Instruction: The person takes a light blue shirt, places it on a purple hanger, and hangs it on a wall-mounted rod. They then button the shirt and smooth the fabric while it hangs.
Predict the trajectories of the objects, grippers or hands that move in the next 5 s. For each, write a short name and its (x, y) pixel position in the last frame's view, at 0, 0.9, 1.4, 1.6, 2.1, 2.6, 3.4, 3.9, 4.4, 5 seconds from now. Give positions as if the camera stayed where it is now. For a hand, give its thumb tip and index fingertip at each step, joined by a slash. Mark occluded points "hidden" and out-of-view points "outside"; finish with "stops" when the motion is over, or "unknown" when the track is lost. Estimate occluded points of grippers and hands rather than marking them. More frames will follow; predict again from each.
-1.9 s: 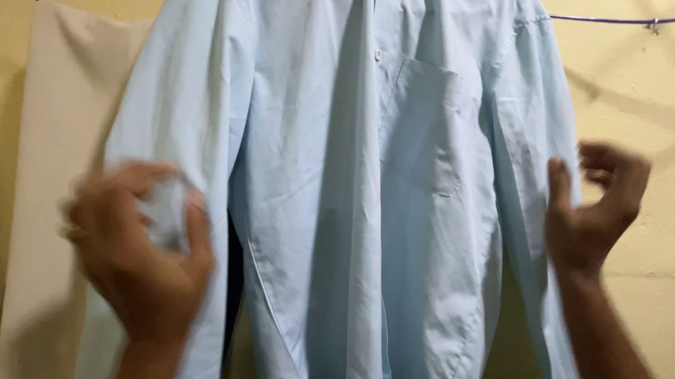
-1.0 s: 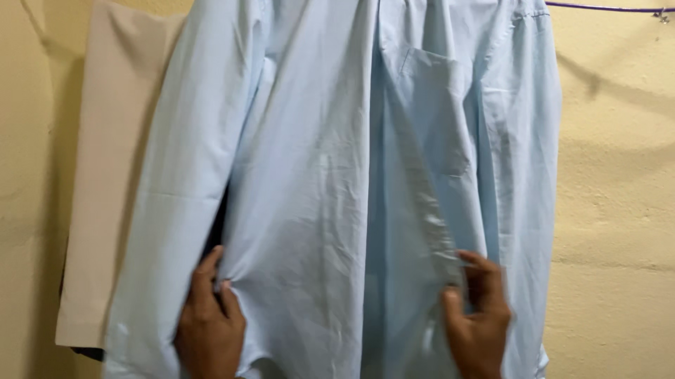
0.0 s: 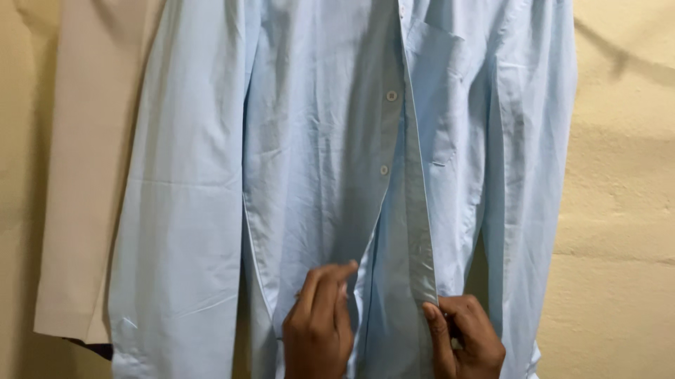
light blue shirt: (364, 137) (397, 138) (403, 145) (401, 144) (369, 145) (355, 146) stops
left hand: (337, 286)/(347, 269) (439, 283)/(433, 274) (444, 285)/(445, 279) (431, 291)/(427, 287) (359, 337)/(352, 334) (351, 330)/(345, 327) (360, 334)/(348, 331) (357, 327)/(354, 324) (354, 322)/(354, 322) (366, 349)/(365, 327)
right hand: (426, 305)/(432, 302) (461, 320)/(463, 318) (465, 307)/(463, 308) (470, 314)/(472, 314) (386, 342)/(391, 336) (366, 336)/(365, 331) (370, 336)/(373, 326) (376, 330)/(377, 319) (383, 326)/(374, 324) (378, 323)/(384, 327)

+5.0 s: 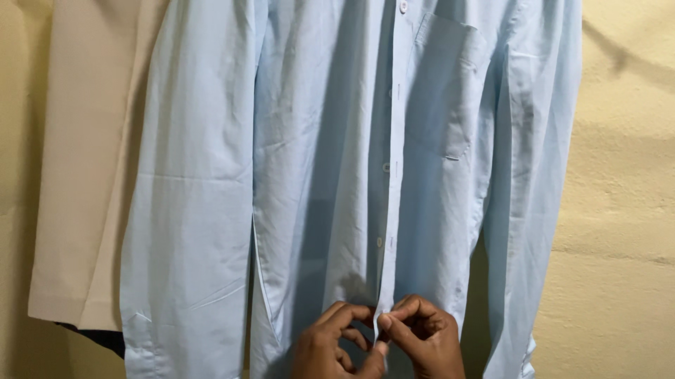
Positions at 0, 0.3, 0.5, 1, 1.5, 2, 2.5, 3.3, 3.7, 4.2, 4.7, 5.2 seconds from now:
light blue shirt: (371, 135) (374, 133) (376, 132) (381, 141) (372, 146) (364, 146) (368, 147) (360, 149) (360, 145) (355, 157) (351, 165) (347, 155)
left hand: (374, 342)/(373, 320) (382, 331)/(381, 323) (386, 326)/(385, 320) (387, 326)/(381, 330) (263, 303)/(259, 294) (275, 310)/(233, 306) (244, 311)/(225, 310) (311, 371)/(313, 355) (279, 364)/(291, 343) outside/(274, 361) (254, 377)/(268, 354) (242, 370)/(247, 359)
right hand: (385, 317)/(391, 321) (392, 320)/(401, 328) (399, 315)/(402, 325) (400, 318)/(396, 330) (483, 305)/(487, 303) (473, 303)/(472, 299) (482, 319)/(489, 315) (405, 357)/(388, 338) (426, 351)/(410, 326) outside/(435, 366) outside/(440, 371) outside

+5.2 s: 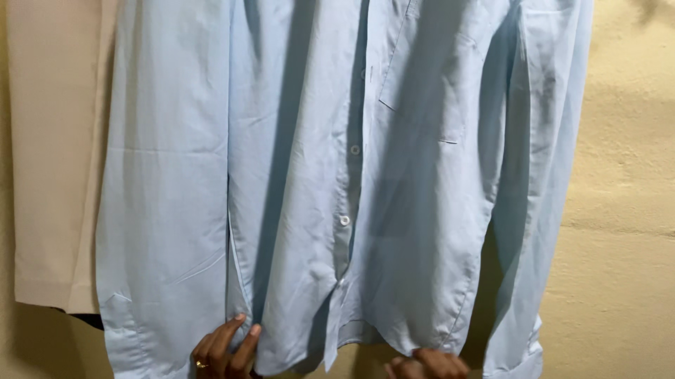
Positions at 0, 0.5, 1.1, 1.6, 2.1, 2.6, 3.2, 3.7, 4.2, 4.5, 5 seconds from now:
light blue shirt: (353, 121) (358, 126) (346, 129) (360, 129) (364, 119) (365, 114) (361, 120) (356, 112) (359, 118) (362, 118) (373, 111)
left hand: (254, 337)/(257, 327) (252, 335)/(248, 325) (179, 336)/(194, 323) (192, 324)/(202, 309) (337, 338)/(337, 325) (375, 342)/(379, 323) (364, 346)/(364, 337) (335, 337)/(344, 323) (317, 335)/(329, 323) (321, 331)/(330, 317) (339, 349)/(355, 330)
right hand: (393, 357)/(404, 357) (340, 350)/(336, 333) (346, 336)/(337, 333) (349, 335)/(346, 333) (354, 337)/(352, 331) (381, 371)/(385, 366) (445, 299)/(468, 297) (497, 294)/(489, 297) (520, 295)/(513, 302) (513, 297)/(507, 303) (550, 313)/(577, 306)

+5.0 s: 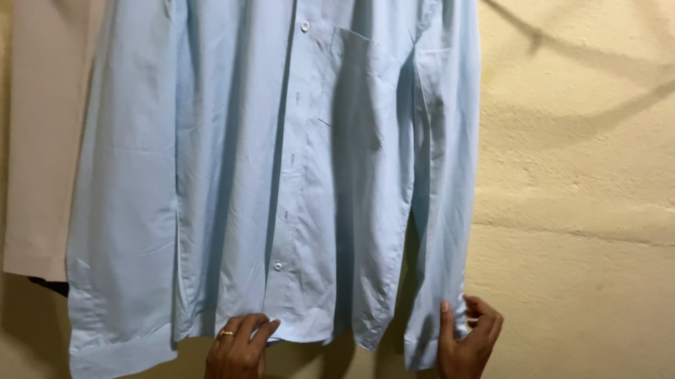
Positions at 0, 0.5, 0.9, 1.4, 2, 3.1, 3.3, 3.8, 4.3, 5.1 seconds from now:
light blue shirt: (292, 132) (288, 137) (272, 139) (279, 132) (284, 141) (281, 139) (281, 140) (265, 137) (261, 128) (244, 129)
left hand: (259, 337)/(274, 320) (294, 376)/(311, 337) (359, 354)/(369, 338) (423, 316)/(431, 303) (468, 288)/(459, 243) (333, 229)/(349, 240) (383, 215)/(390, 229) (413, 131)/(411, 143) (385, 97)/(381, 109) (415, 135)/(403, 116)
right hand: (442, 305)/(465, 299) (446, 312)/(457, 308) (432, 311)/(442, 309) (444, 305)/(448, 302) outside/(588, 324) outside/(440, 319) outside/(487, 319) (512, 323)/(513, 296) (513, 296)/(512, 277) (398, 284)/(431, 238)

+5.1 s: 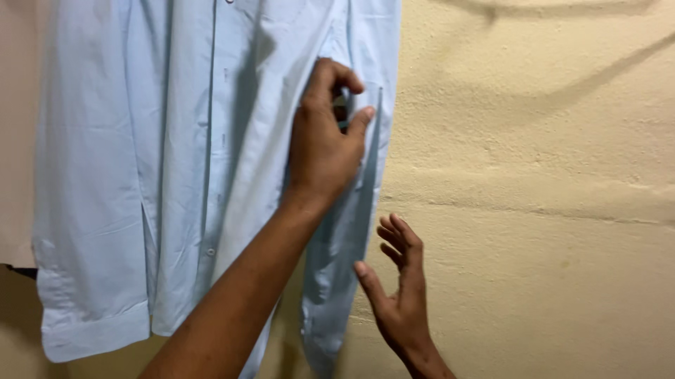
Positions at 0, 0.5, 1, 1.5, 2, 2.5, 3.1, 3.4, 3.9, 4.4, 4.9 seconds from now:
light blue shirt: (216, 111) (241, 120) (235, 118) (233, 121) (239, 124) (233, 129) (230, 129) (225, 120) (242, 138) stops
left hand: (373, 111)/(360, 91) (397, 132)/(388, 91) (420, 134)/(403, 81) (351, 139)/(365, 122) (397, 275)/(369, 215) (330, 274)/(324, 235) (352, 306)/(339, 260) (351, 333)/(343, 296) (247, 345)/(243, 342) outside outside
right hand: (360, 263)/(397, 218) (360, 238)/(408, 196) (351, 168)/(359, 160) (357, 171)/(353, 157) (397, 185)/(399, 173) (422, 212)/(425, 191) (370, 250)/(401, 218) (331, 271)/(336, 253) (253, 332)/(252, 327) outside outside

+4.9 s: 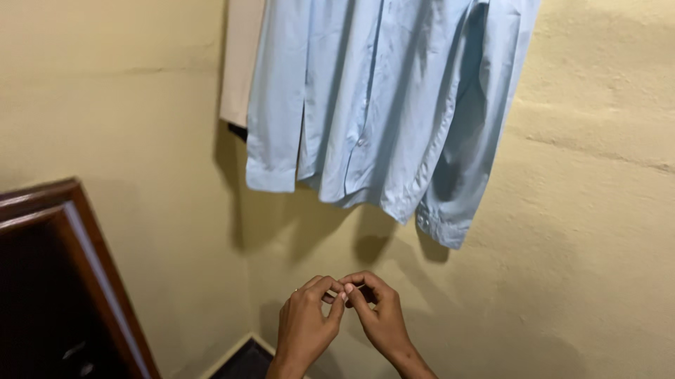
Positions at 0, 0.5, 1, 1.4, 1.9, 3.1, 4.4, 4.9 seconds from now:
left hand: (343, 294)/(339, 295) outside outside outside outside outside outside outside
right hand: (346, 287)/(342, 285) outside outside outside outside outside outside outside

